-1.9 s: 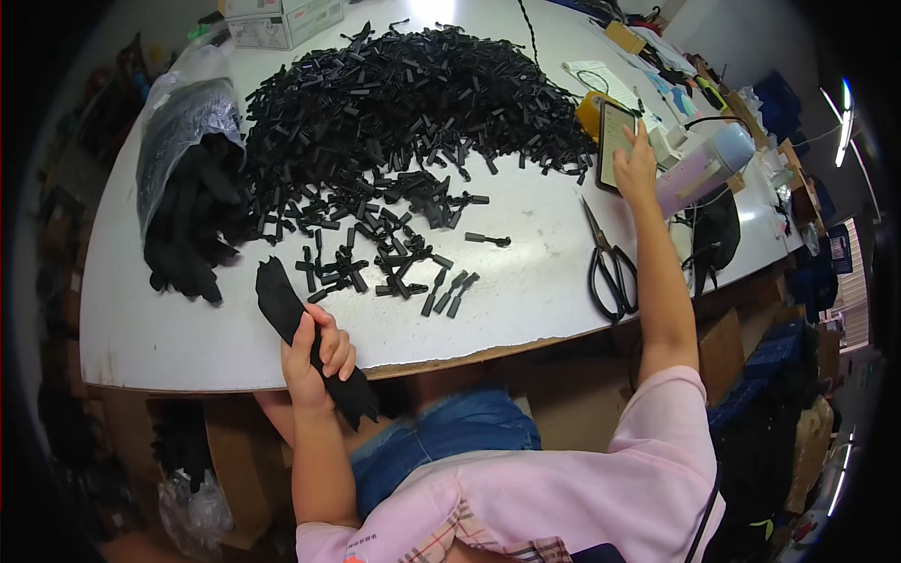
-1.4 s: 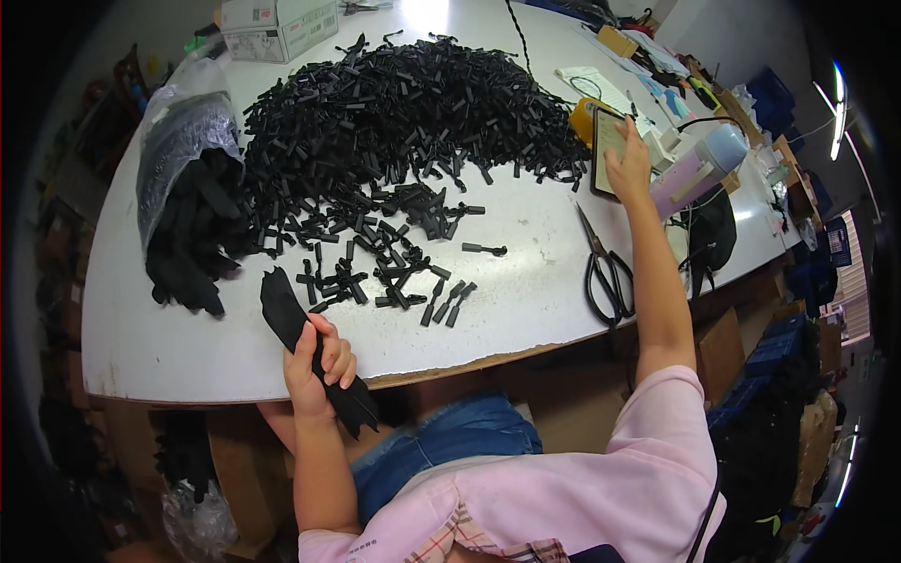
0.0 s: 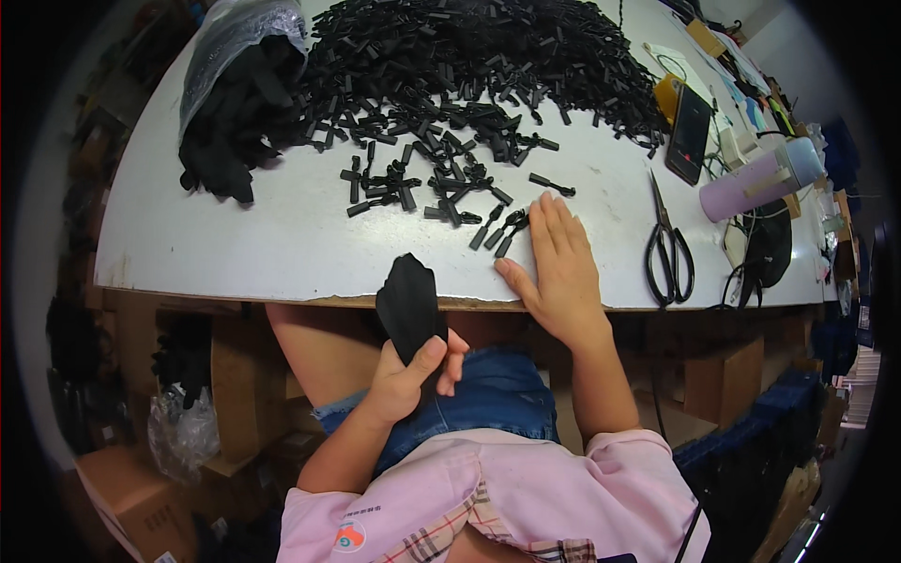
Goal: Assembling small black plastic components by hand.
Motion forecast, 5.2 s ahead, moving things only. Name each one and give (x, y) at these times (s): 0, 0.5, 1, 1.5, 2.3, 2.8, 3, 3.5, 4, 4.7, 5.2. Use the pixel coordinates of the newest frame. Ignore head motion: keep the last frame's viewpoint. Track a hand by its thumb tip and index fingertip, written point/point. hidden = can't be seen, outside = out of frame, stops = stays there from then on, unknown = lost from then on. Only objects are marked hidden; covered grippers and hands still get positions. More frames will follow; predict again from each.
bundle of black zipper strips: (414, 315) (399, 320) (397, 382) (393, 314) (383, 314) (390, 316) (389, 320) (371, 323) (374, 315) (358, 314) (359, 333)
black zipper slider with pull tab: (511, 236) (511, 236) (511, 236) (481, 250) (425, 330) (439, 288) (427, 299) (434, 306) hidden hidden hidden
left hand: (435, 338)/(463, 342) (462, 356)/(453, 334) (458, 367)/(460, 360) (433, 328)/(429, 318) (440, 332)/(438, 321) (448, 337)/(446, 325) (449, 342)/(444, 330) (436, 342)/(428, 320) (434, 340)/(435, 323) (424, 341)/(419, 325) (421, 348)/(419, 341)
right hand: (510, 264)/(535, 207) (465, 353)/(468, 342) (467, 341)/(467, 341) (506, 244)/(510, 236) (461, 333)/(459, 319) (467, 326)/(468, 306) (460, 334)/(459, 320) (452, 339)/(453, 329) (449, 336)/(452, 332) (441, 345)/(445, 336) (438, 352)/(437, 340)

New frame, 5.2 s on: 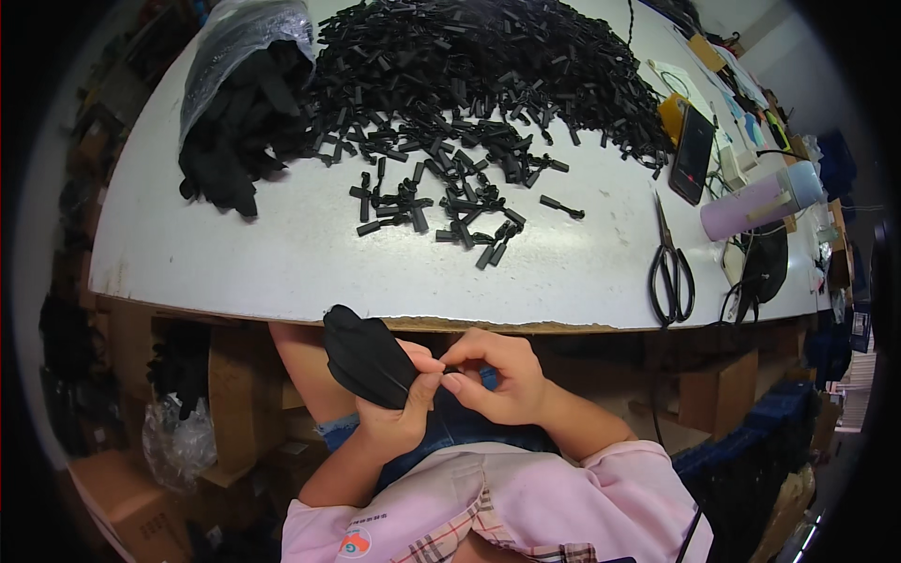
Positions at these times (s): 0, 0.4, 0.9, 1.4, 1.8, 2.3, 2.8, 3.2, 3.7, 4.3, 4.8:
bundle of black zipper strips: (372, 359) (342, 345) (371, 339) (398, 345) (401, 349) (445, 355) (414, 343) (398, 360) (427, 331) (434, 346) (410, 344)
left hand: (434, 374)/(432, 367) (386, 359)/(376, 341) (400, 352)/(414, 355) (428, 366)/(438, 360) (436, 373)/(446, 374) (470, 379)/(475, 390) (464, 372)/(463, 359) (466, 377)/(467, 375) (425, 343)/(458, 358) (478, 397)/(474, 354) (448, 365)/(439, 350)
right hand: (451, 377)/(451, 366) (487, 356)/(485, 323) (696, 207)/(704, 180) (552, 268)/(563, 213) (479, 293)/(491, 231) (480, 366)/(478, 345) (479, 375)/(478, 369) (475, 369)/(475, 371) (478, 407)/(478, 405) (478, 383)/(482, 374) (518, 279)/(522, 261)

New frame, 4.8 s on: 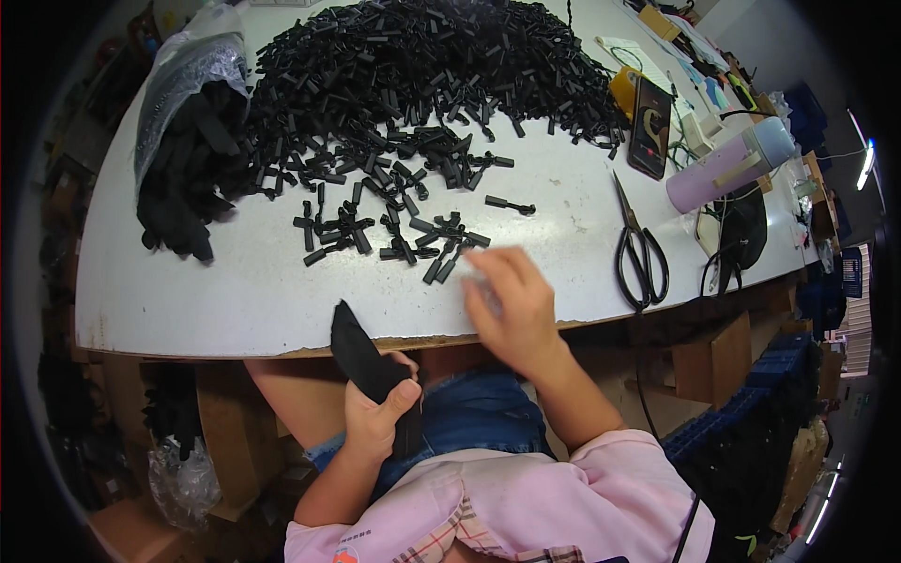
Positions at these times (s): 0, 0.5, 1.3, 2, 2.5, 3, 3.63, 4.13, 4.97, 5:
bundle of black zipper strips: (372, 366) (365, 369) (360, 370) (356, 370) (350, 372) (353, 368) (355, 376) (365, 374) (361, 383) (358, 386)
black zipper slider with pull tab: (450, 265) (453, 277) (409, 348) (411, 356) (417, 358) (417, 355) hidden hidden hidden hidden
left hand: (410, 383)/(403, 368) (420, 379)/(411, 369) (422, 383)/(413, 372) (416, 392)/(417, 372) (415, 386)/(416, 366) (413, 384)/(414, 366) (423, 390)/(417, 367) (428, 393)/(423, 385) (424, 400)/(418, 390) (422, 401)/(416, 392)
right hand: (473, 288)/(473, 269) (479, 290)/(481, 283) (435, 381)/(435, 365) (435, 387)/(435, 387) (431, 381)/(429, 380) (429, 379)/(429, 377) (437, 383)/(433, 378) (435, 391)/(430, 377) (437, 396)/(433, 383) (436, 398)/(431, 384)

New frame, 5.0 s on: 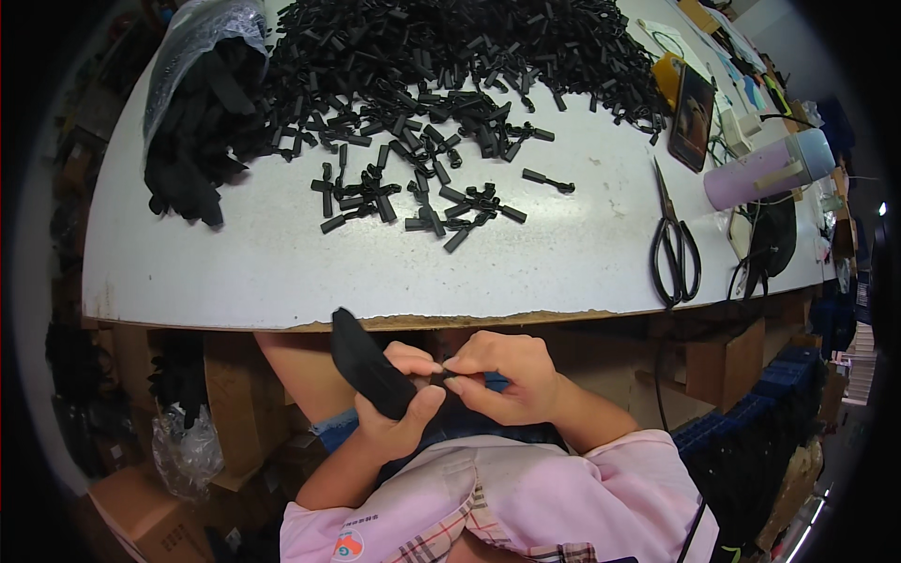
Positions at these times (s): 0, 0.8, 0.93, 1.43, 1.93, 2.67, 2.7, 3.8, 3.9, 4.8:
bundle of black zipper strips: (372, 366) (364, 357) (347, 376) (344, 340) (350, 340) (365, 334) (366, 334) (349, 350) (350, 350) (358, 343)
black zipper slider with pull tab: hidden hidden hidden hidden hidden (417, 329) (419, 329) (424, 343) stops
left hand: (439, 385)/(434, 376) (427, 389)/(415, 361) (427, 385)/(412, 367) (380, 350)/(387, 337) (404, 350)/(396, 333) (420, 350)/(417, 336) (422, 351)/(419, 336) (416, 364)/(405, 342) (416, 364)/(405, 342) (419, 362)/(419, 340)
right hand: (455, 384)/(452, 369) (442, 382)/(440, 375) (437, 375)/(435, 374) (463, 249)/(453, 233) (456, 231)/(455, 225) (439, 347)/(432, 334) (440, 346)/(433, 333) (437, 361)/(436, 343) (437, 360)/(438, 343) (437, 357)/(441, 353)

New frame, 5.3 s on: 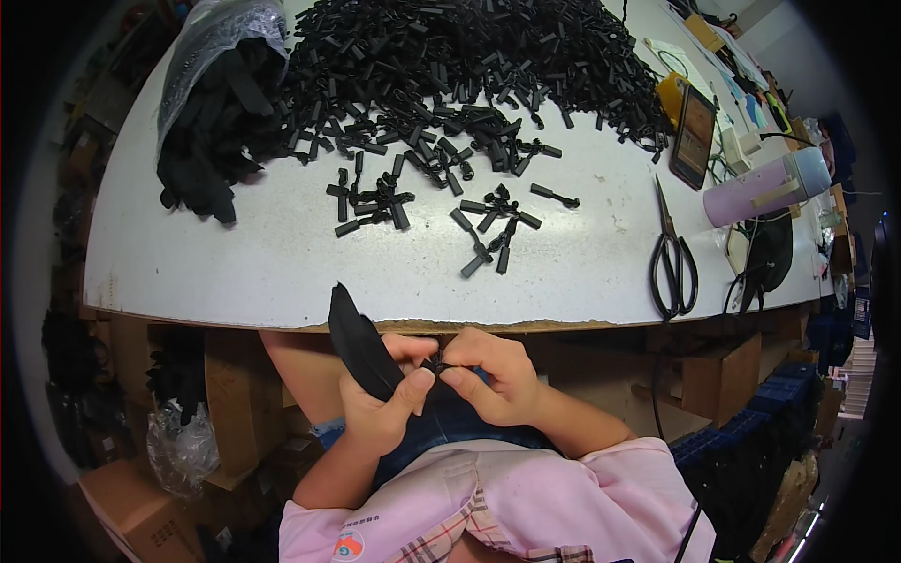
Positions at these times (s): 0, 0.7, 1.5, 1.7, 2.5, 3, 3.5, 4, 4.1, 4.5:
bundle of black zipper strips: (365, 348) (382, 343) (370, 357) (325, 393) (330, 359) (346, 361) (375, 358) (350, 356) (361, 356) (366, 352)
left hand: (431, 375)/(426, 352) (441, 367)/(437, 360) (434, 382)/(428, 375) (397, 387)/(387, 384) (357, 369)/(379, 369) (372, 375)/(402, 362) (393, 373)/(423, 378) (372, 368)/(402, 363) (380, 372)/(407, 371) (392, 363)/(412, 379)
right hand: (446, 371)/(444, 363) (447, 367)/(445, 350) (449, 382)/(445, 363) (426, 402)/(421, 389) (318, 351)/(312, 330) (329, 360)/(320, 341) (360, 380)/(348, 363) (468, 260)/(461, 215) (443, 174)/(437, 117) (415, 147)/(421, 101)

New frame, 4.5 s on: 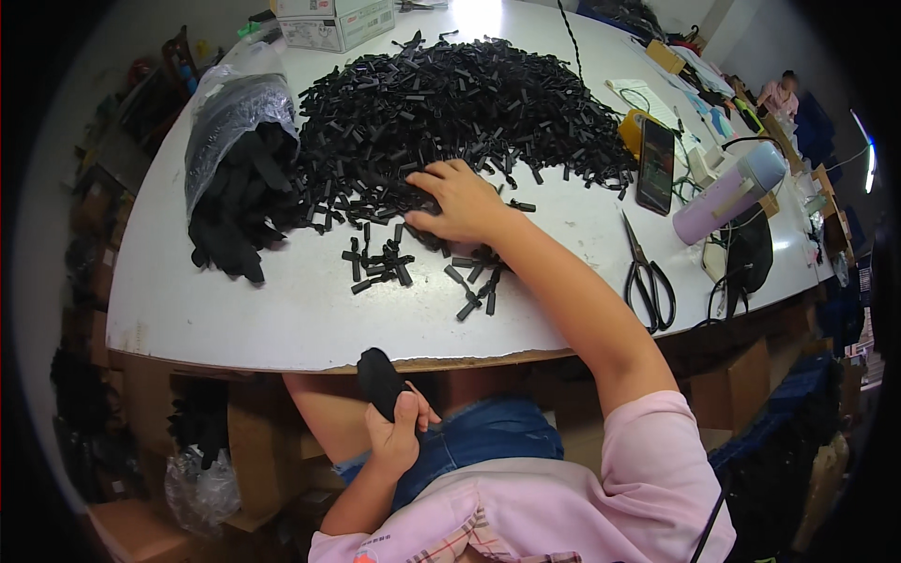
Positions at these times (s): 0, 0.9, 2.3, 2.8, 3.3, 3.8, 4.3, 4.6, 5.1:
bundle of black zipper strips: (384, 386) (408, 424) (402, 382) (405, 387) (392, 391) (389, 384) (389, 386) (388, 389) (383, 390)
black zipper slider with pull tab: (459, 280) (459, 280) (434, 361) (434, 368) (445, 377) (444, 372) hidden hidden hidden
left hand: (406, 393)/(424, 408) (454, 406)/(451, 400) (449, 392)/(444, 385) (449, 394)/(445, 387) (436, 391)/(428, 372) (436, 397)/(436, 381) (439, 393)/(438, 377) (438, 394)/(436, 380) (431, 397)/(432, 391)
right hand: (415, 216)/(416, 175) (464, 400)/(461, 394) (463, 388)/(454, 377) (468, 391)/(460, 379) (452, 393)/(451, 379) (456, 393)/(457, 391) (452, 391)/(456, 384) (450, 394)/(452, 393) (441, 409)/(449, 399)

